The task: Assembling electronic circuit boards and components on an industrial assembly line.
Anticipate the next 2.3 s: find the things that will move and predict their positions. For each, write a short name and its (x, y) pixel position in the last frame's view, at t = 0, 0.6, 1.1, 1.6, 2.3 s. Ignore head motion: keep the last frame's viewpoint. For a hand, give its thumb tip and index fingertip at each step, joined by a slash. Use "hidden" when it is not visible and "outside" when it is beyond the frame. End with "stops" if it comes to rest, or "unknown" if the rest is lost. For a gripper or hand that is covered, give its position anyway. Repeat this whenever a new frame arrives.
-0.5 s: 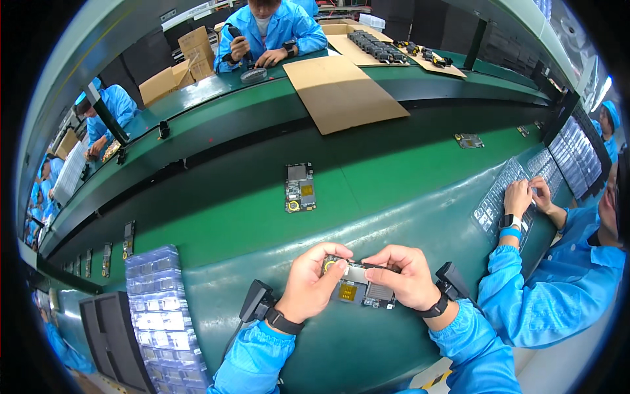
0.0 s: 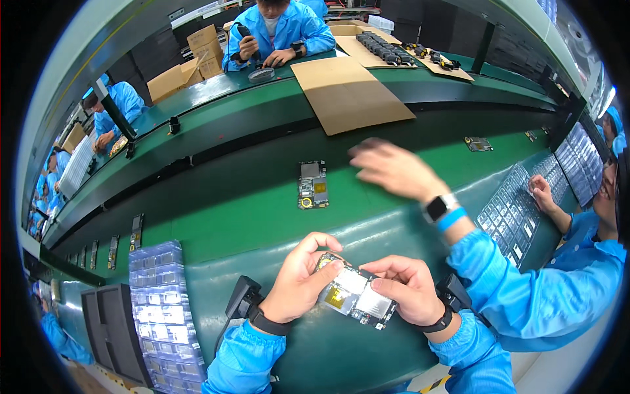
circuit board with metal shields and yellow ring: (355, 292) (345, 284) (342, 290) (341, 295) (339, 296)
left hand: (341, 264)/(340, 250) (329, 261)/(334, 246) (337, 262)/(342, 248) stops
right hand: (374, 284)/(361, 268) (369, 297)/(360, 271) (370, 306)/(364, 276) (370, 315)/(366, 281) (364, 314)/(363, 282)

